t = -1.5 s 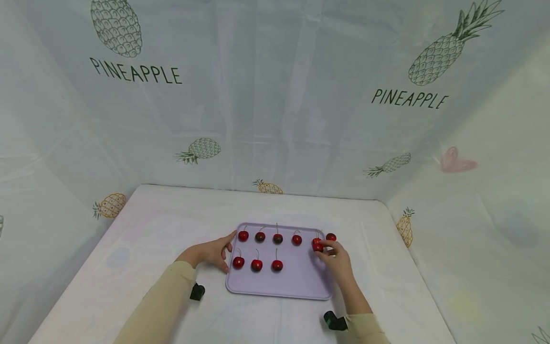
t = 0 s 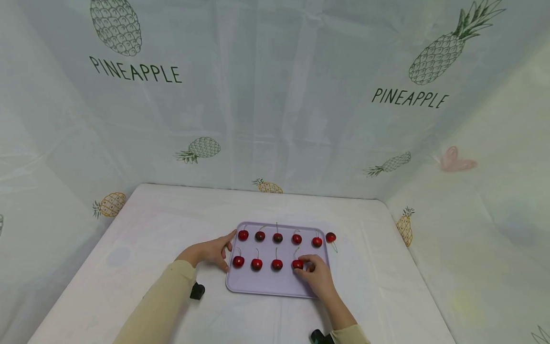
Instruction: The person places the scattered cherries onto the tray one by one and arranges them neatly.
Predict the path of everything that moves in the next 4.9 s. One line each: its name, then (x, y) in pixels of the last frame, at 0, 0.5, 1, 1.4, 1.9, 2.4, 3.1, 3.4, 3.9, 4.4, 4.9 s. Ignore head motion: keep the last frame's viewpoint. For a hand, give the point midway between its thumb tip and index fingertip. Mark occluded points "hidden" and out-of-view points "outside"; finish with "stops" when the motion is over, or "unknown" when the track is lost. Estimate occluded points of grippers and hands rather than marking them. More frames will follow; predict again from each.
right hand: (298, 270) (298, 270) (298, 271) (297, 271) (297, 272) (313, 260) (333, 247) stops

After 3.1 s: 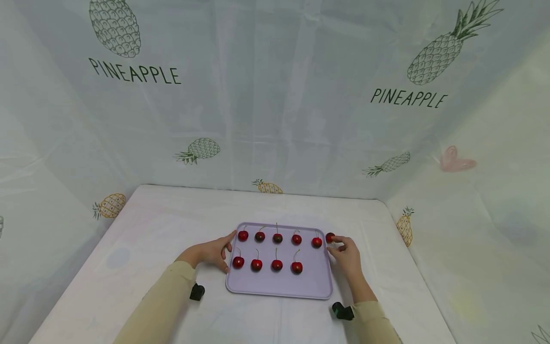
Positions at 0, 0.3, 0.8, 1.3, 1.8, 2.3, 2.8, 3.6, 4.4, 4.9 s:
red cherry with stem: (330, 237) (331, 238) (331, 238) (331, 239) (332, 244) (331, 246) (327, 250) (323, 258) (321, 260) (319, 262)
right hand: (333, 247) (335, 243) (333, 241) (334, 242) (333, 245) (331, 249) (328, 253) (323, 262) (320, 264) (318, 267)

